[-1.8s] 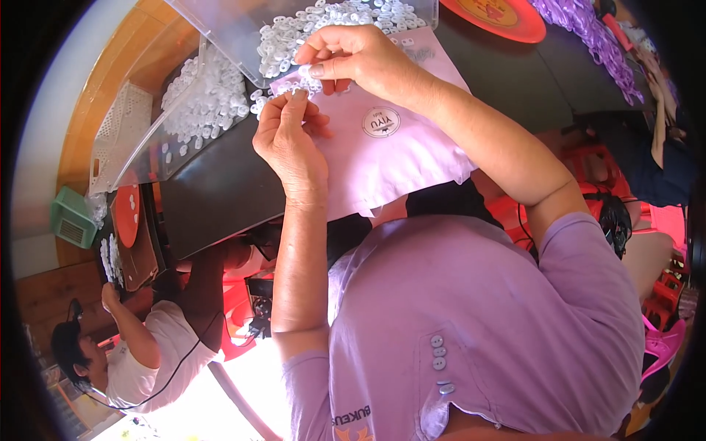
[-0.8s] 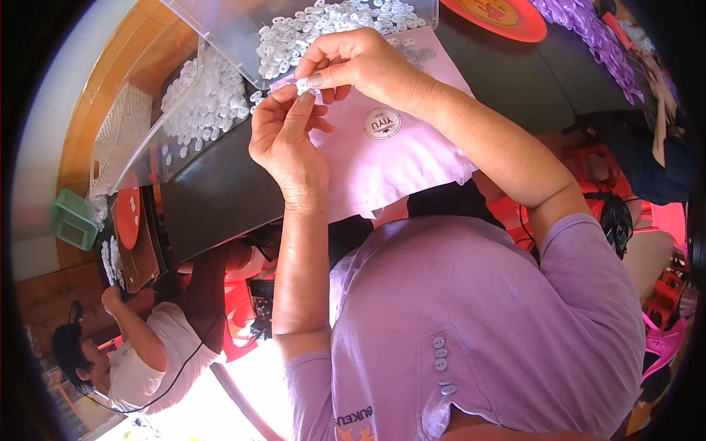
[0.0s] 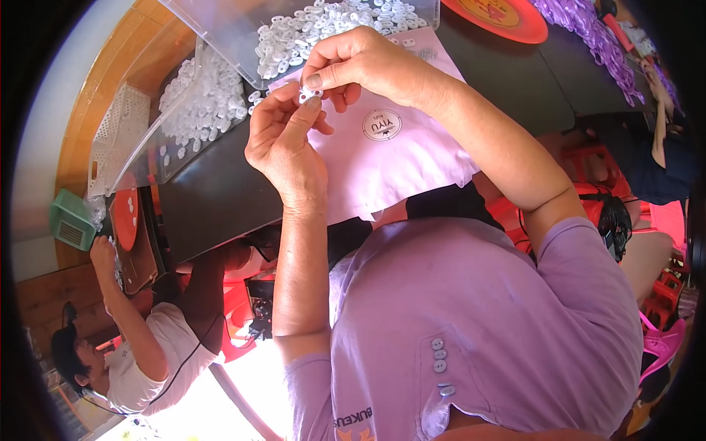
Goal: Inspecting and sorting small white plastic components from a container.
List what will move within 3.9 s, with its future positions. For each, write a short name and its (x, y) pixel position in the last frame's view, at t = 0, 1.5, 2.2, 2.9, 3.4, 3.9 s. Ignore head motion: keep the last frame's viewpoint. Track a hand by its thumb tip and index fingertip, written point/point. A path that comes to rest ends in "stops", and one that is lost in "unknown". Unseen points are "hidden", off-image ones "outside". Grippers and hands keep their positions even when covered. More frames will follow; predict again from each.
left hand: (311, 100)/(294, 88) (321, 99)/(298, 89) (311, 104)/(292, 93) (314, 103)/(291, 90) (330, 99)/(304, 86) (338, 101)/(310, 99)
right hand: (310, 82)/(310, 89) (306, 89)/(316, 96) (305, 79)/(314, 81) (304, 84)/(314, 93) (309, 84)/(321, 97) (312, 97)/(332, 107)

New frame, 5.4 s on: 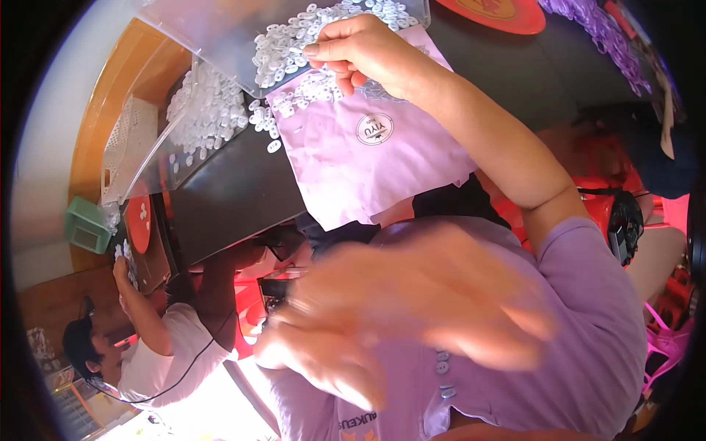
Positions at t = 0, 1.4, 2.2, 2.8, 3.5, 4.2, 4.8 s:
left hand: (285, 334)/(403, 333) (249, 261)/(292, 192) (335, 103)/(330, 96) (328, 107)/(325, 104) (321, 110)/(326, 105) (295, 73)/(306, 73) (328, 92)/(326, 94)
right hand: (307, 50)/(322, 66) (302, 64)/(317, 74) (319, 27)/(328, 42) (314, 33)/(324, 48) (307, 33)/(319, 48) (302, 54)/(297, 49) (311, 40)/(313, 41)

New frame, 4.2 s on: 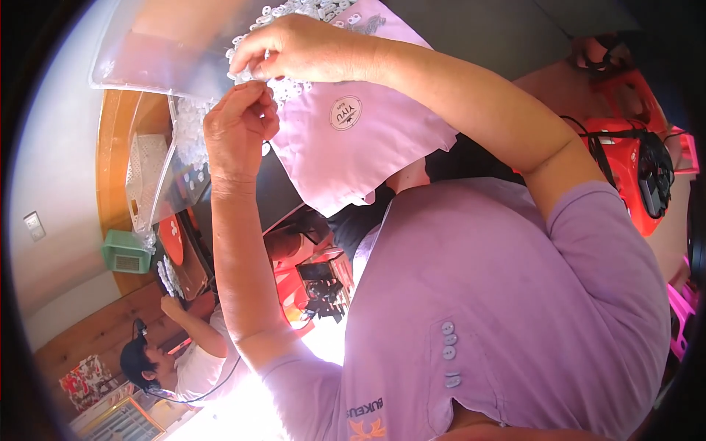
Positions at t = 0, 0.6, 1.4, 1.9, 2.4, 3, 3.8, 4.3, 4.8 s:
white plastic cord-lock plunger: hidden hidden (290, 87) (279, 96) (274, 95) (268, 99) stops
left hand: (255, 89)/(266, 85) (297, 92)/(297, 94) (296, 92)/(294, 85) (279, 98)/(264, 87) (271, 98)/(277, 96) (265, 102)/(272, 99) stops
right hand: (252, 72)/(249, 68) (256, 56)/(261, 55) (263, 64)/(268, 63) (275, 86)/(277, 85) (269, 83)/(271, 84) (267, 87)/(270, 88) (273, 87)/(272, 82) (275, 88)/(273, 87) (272, 87)/(271, 88)

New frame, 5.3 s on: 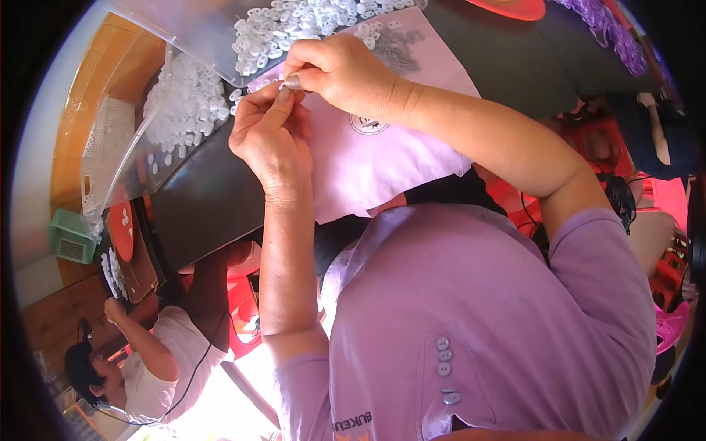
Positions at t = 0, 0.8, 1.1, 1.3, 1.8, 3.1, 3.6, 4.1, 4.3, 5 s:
white plastic cord-lock plunger: (284, 85) (280, 77) (283, 76) (281, 79) (283, 80) (334, 84) (298, 92) (280, 75) (278, 56) (284, 59)
white plastic cord-lock housing: hidden hidden hidden hidden hidden hidden hidden (303, 30) (301, 26) (291, 40)
left hand: (282, 87)/(279, 86) (280, 77)/(287, 82) (279, 82)/(286, 87) (277, 82)/(285, 87) (284, 84)/(289, 88) (334, 89)/(318, 93) (295, 103)/(290, 100) (276, 79)/(283, 83) (279, 62)/(283, 66) (286, 63)/(287, 66)
right hand: (291, 76)/(293, 73) (288, 71)/(292, 71) (287, 63)/(286, 63) (291, 64)/(290, 64) (298, 73)/(296, 73) (270, 115)/(258, 112) (263, 107)/(261, 97) (308, 30)/(305, 29) (310, 26)/(301, 26) (301, 40)/(292, 38)

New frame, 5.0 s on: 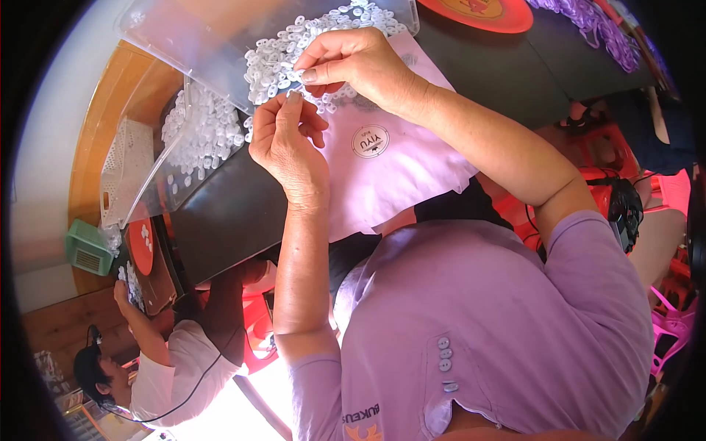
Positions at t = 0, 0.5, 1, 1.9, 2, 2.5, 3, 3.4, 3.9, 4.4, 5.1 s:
white plastic cord-lock housing: (298, 75) (297, 77) (299, 86) (308, 99) (310, 98) (312, 103) (312, 116) (302, 108) hidden hidden hidden
left hand: (294, 97)/(296, 99) (287, 98)/(292, 102) (301, 95)/(297, 93) (321, 105)/(297, 91) (326, 103)/(303, 89) (334, 104)/(306, 91) (330, 115)/(301, 108) (320, 106)/(289, 98) (231, 113)/(224, 112) (342, 135)/(337, 121) (328, 123)/(328, 119)
right hand: (306, 75)/(299, 74) (307, 79)/(300, 75) (308, 79)/(298, 77) (309, 90)/(323, 105) (310, 87)/(322, 103) (307, 91)/(329, 104) (312, 105)/(329, 122) (298, 87)/(310, 109) (321, 40)/(329, 61) (321, 27)/(328, 49) (304, 32)/(315, 58)

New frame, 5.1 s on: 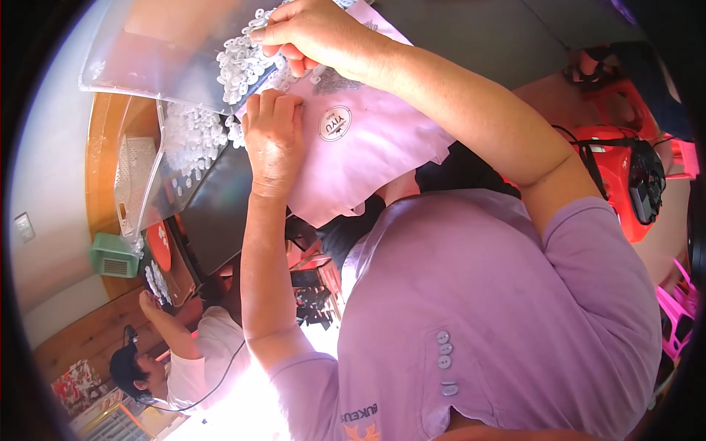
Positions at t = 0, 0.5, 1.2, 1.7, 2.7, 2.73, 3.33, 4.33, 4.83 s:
white plastic cord-lock plunger: hidden hidden hidden hidden (275, 100) (274, 101) (273, 104) (270, 104) (251, 119)
left hand: (301, 108)/(299, 104) (261, 98)/(268, 95) (246, 100)/(263, 96) (296, 126)/(290, 123) (273, 106)/(272, 99) (271, 106)/(271, 100) (269, 110)/(267, 106) (265, 109)/(273, 108) (249, 122)/(257, 120)
right hand: (245, 32)/(264, 52) (260, 64)/(276, 65) (259, 91)/(257, 89) (262, 91)/(269, 90) (274, 85)/(279, 85) (275, 86)/(279, 84) (278, 90)/(275, 87) (281, 90)/(275, 91) (291, 92)/(288, 90)

